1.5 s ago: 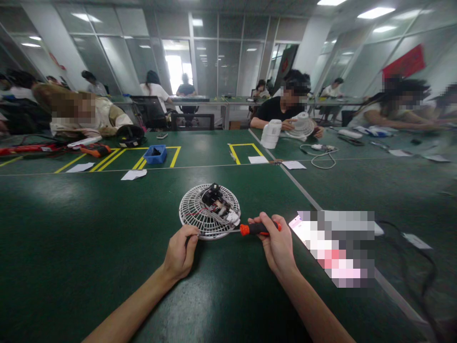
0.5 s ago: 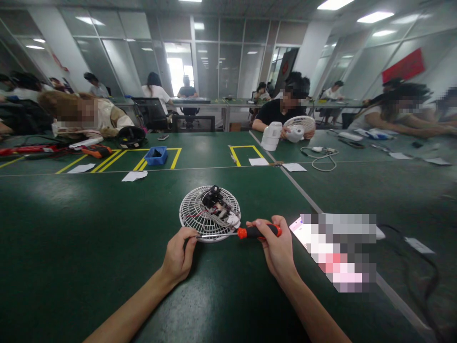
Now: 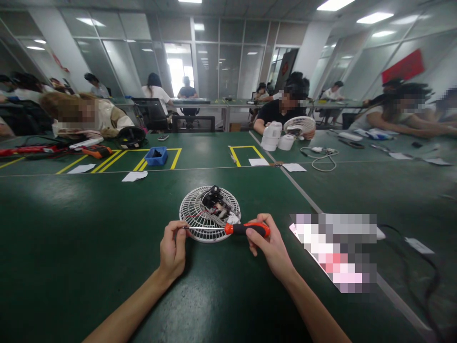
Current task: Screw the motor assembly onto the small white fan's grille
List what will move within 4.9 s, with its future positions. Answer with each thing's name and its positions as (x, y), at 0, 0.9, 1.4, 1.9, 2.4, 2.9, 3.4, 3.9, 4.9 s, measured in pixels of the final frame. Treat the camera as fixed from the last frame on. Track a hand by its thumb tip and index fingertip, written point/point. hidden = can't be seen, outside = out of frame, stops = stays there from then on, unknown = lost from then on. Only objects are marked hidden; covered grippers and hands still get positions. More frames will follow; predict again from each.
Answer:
red and black screwdriver: (231, 229) (238, 231) (243, 231) (245, 232) (245, 234) (247, 232) (245, 232) (248, 242) (264, 231)
left hand: (182, 230)/(186, 225) (202, 199)/(196, 197) (214, 198)/(207, 196) (220, 198)/(213, 197) (211, 204)/(206, 204) (215, 201)/(211, 199) (213, 203)/(208, 204) (211, 211)/(206, 215) (214, 202)/(211, 187)
right hand: (247, 228)/(257, 225) (240, 242)/(242, 231) (247, 236)/(242, 232) (250, 233)/(243, 233) (243, 241)/(252, 239) (248, 239)/(255, 237) (247, 238)/(254, 230) (253, 239)/(252, 236) (266, 232)/(264, 230)

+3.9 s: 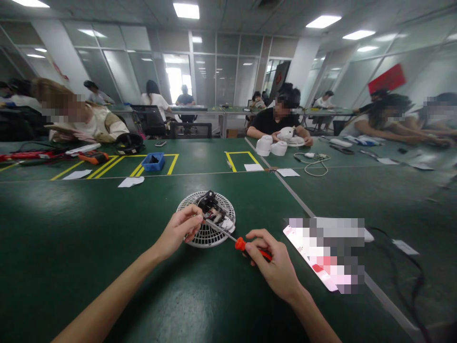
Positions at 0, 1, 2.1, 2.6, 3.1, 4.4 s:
red and black screwdriver: (241, 245) (256, 234) (250, 236) (249, 236) (252, 240) (248, 233)
white fan grille with motor assembly: (207, 217) (208, 218) (196, 236) (196, 235) (197, 242) (193, 245)
left hand: (205, 215)/(200, 219) (208, 206)/(206, 191) (196, 225)/(193, 210) (200, 226)/(193, 210) (200, 229)/(191, 217) (202, 229)/(193, 210)
right hand: (246, 242)/(245, 239) (258, 234)/(257, 233) (251, 235)/(251, 236) (249, 237)/(250, 236) (256, 254)/(251, 237) (262, 235)/(259, 217)

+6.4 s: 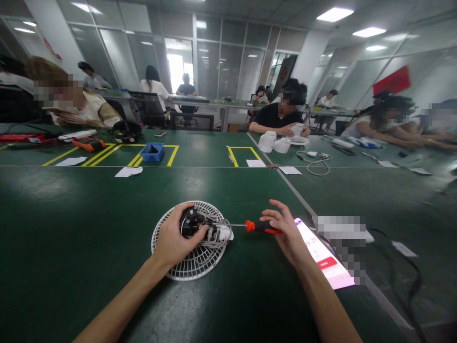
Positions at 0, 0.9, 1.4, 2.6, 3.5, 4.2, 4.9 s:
left hand: (204, 225)/(194, 206) (204, 225)/(194, 206) (204, 226)/(194, 207) (205, 225)/(195, 206) (199, 222)/(195, 207) (198, 220)/(193, 206) (195, 219)/(190, 205)
right hand: (268, 220)/(271, 202) (267, 217)/(266, 207) (272, 217)/(274, 204) (270, 209)/(276, 207) (269, 210)/(268, 214) (272, 220)/(274, 207) (269, 215)/(264, 214)

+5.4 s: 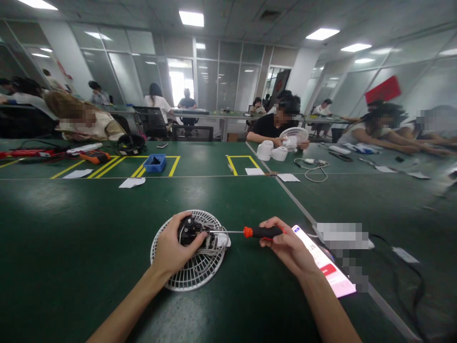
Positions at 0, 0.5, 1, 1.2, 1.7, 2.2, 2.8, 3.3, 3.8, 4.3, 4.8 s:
right hand: (272, 235)/(269, 226) (268, 238)/(261, 222) (259, 233)/(257, 223) (254, 232)/(250, 227) (257, 236)/(256, 220) (263, 232)/(260, 214) (270, 218)/(258, 220) (262, 238)/(262, 218) (261, 237)/(262, 219) (261, 221)/(256, 225) (262, 233)/(262, 222)

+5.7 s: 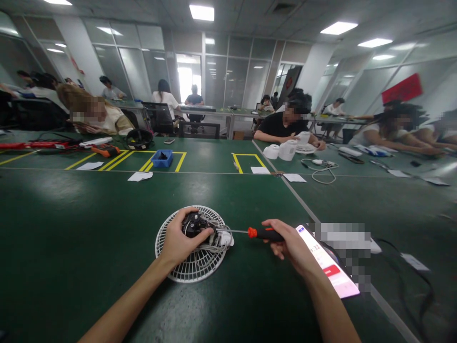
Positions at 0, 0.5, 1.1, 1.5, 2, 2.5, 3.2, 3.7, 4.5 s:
right hand: (269, 219)/(262, 224) (273, 235)/(273, 221) (273, 226)/(267, 217) (276, 241)/(271, 215) (275, 244)/(272, 215) (273, 244)/(272, 215) (266, 221)/(264, 223) (270, 238)/(278, 220) (272, 232)/(270, 210)

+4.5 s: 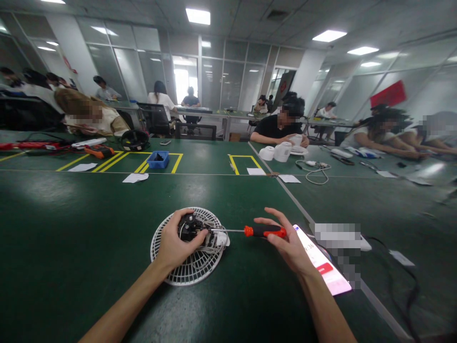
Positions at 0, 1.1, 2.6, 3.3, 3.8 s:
red and black screwdriver: (250, 232) (250, 231) (250, 231) (268, 241) (254, 232)
right hand: (268, 232)/(266, 210) (266, 237)/(266, 221) (262, 231)/(265, 216) (274, 217)/(273, 213) (246, 233)/(248, 221)

